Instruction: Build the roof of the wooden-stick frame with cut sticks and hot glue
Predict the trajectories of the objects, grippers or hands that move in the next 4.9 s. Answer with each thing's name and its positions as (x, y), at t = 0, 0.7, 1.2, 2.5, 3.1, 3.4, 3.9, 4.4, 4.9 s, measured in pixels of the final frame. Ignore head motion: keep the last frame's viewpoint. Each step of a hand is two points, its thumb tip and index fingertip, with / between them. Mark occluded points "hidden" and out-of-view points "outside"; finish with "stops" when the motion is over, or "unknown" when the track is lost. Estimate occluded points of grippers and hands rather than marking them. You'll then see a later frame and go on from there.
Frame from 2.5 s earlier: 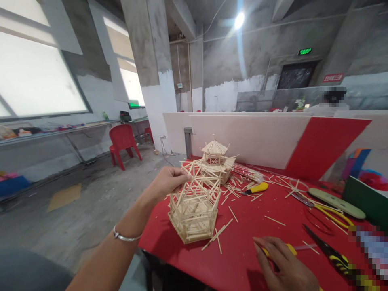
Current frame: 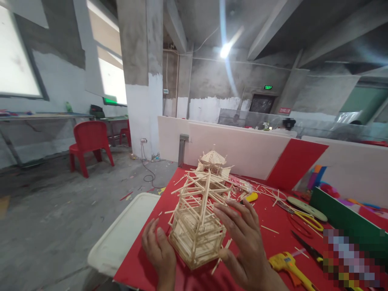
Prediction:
yellow hot glue gun: (287, 264) (287, 264) (287, 264) (287, 264) (287, 264) (287, 264) (287, 264) (289, 251) (290, 237)
thin wooden stick: (218, 264) (218, 264) (218, 264) (218, 264) (226, 246) (233, 264) (215, 213) (214, 194) (214, 184)
left hand: (158, 231)/(158, 220) (175, 253)/(163, 235) (164, 251)/(161, 240) unknown
right hand: (219, 251)/(216, 212) (243, 239)/(250, 214) (233, 240)/(237, 221) (236, 245)/(234, 222) (259, 267)/(253, 271) (269, 270)/(257, 267) outside/(314, 285) unknown

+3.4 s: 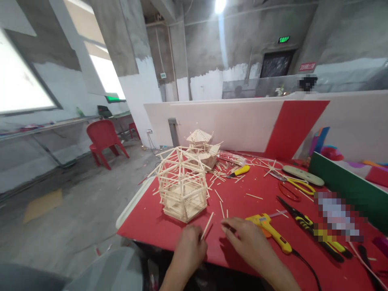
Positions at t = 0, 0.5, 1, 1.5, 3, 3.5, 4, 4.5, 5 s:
yellow hot glue gun: (264, 224) (264, 224) (263, 214) (261, 202) (234, 197) (228, 176) (218, 158) (206, 163) (202, 163)
thin wooden stick: (207, 226) (173, 187) (174, 170) (177, 162) (177, 162) (177, 162) (172, 166) (168, 161) (167, 161)
left hand: (197, 242)/(202, 245) (176, 199)/(174, 203) (175, 178)/(169, 192) (177, 169)/(170, 182) (178, 169)/(170, 182) (178, 170)/(172, 183) (175, 171)/(172, 179) (171, 165)/(170, 174) (169, 165)/(170, 169)
right hand: (227, 228)/(221, 226) (290, 245)/(284, 239) unknown

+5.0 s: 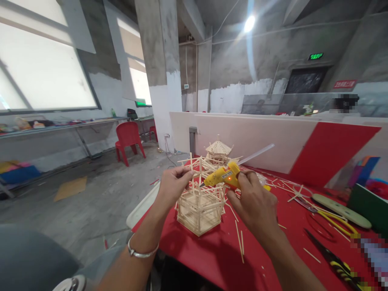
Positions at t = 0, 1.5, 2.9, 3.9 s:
yellow hot glue gun: (227, 175) (224, 149) (293, 250) (292, 242)
thin wooden stick: (192, 167) (197, 169) (202, 170) (202, 172)
left hand: (195, 172)/(195, 175) (196, 177)/(194, 185) (203, 173)/(195, 180) (204, 172)/(195, 181)
right hand: (233, 186)/(236, 177) (230, 161)/(233, 153) (298, 253)/(298, 259) (215, 193)/(209, 192)

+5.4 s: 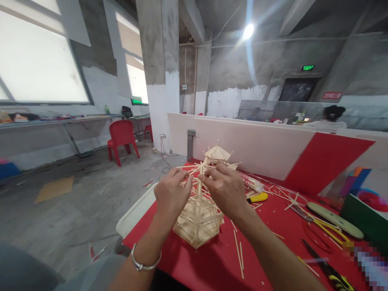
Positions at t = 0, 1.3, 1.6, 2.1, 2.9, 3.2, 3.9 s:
right hand: (204, 179)/(201, 178) (203, 180)/(200, 178) (203, 180)/(199, 178) (203, 180)/(199, 178) (203, 180)/(200, 178) (202, 179)/(200, 178) (214, 171)/(206, 167)

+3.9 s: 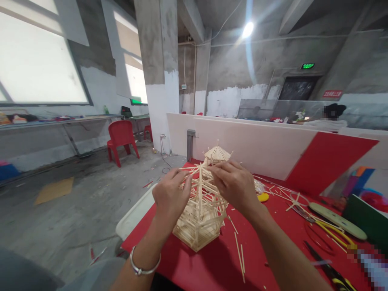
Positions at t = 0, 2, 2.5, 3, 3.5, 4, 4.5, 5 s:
left hand: (188, 176)/(189, 175) (161, 220)/(162, 213) (163, 225)/(166, 216) (164, 226)/(166, 217) (163, 225)/(165, 217) (165, 238)/(161, 227) (167, 232)/(164, 223) (169, 229)/(165, 221)
right hand: (214, 174)/(206, 169) (213, 289)/(205, 249) (236, 203)/(230, 195) (206, 175)/(201, 171) (223, 179)/(221, 167) (208, 266)/(212, 236) (204, 272)/(205, 242) (207, 269)/(202, 243)

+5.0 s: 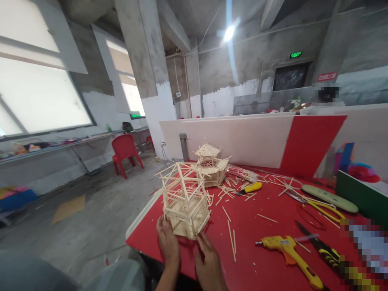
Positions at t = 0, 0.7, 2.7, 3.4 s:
right hand: (200, 254)/(196, 233) (201, 255)/(193, 235) (208, 236)/(212, 217) (199, 249)/(208, 219)

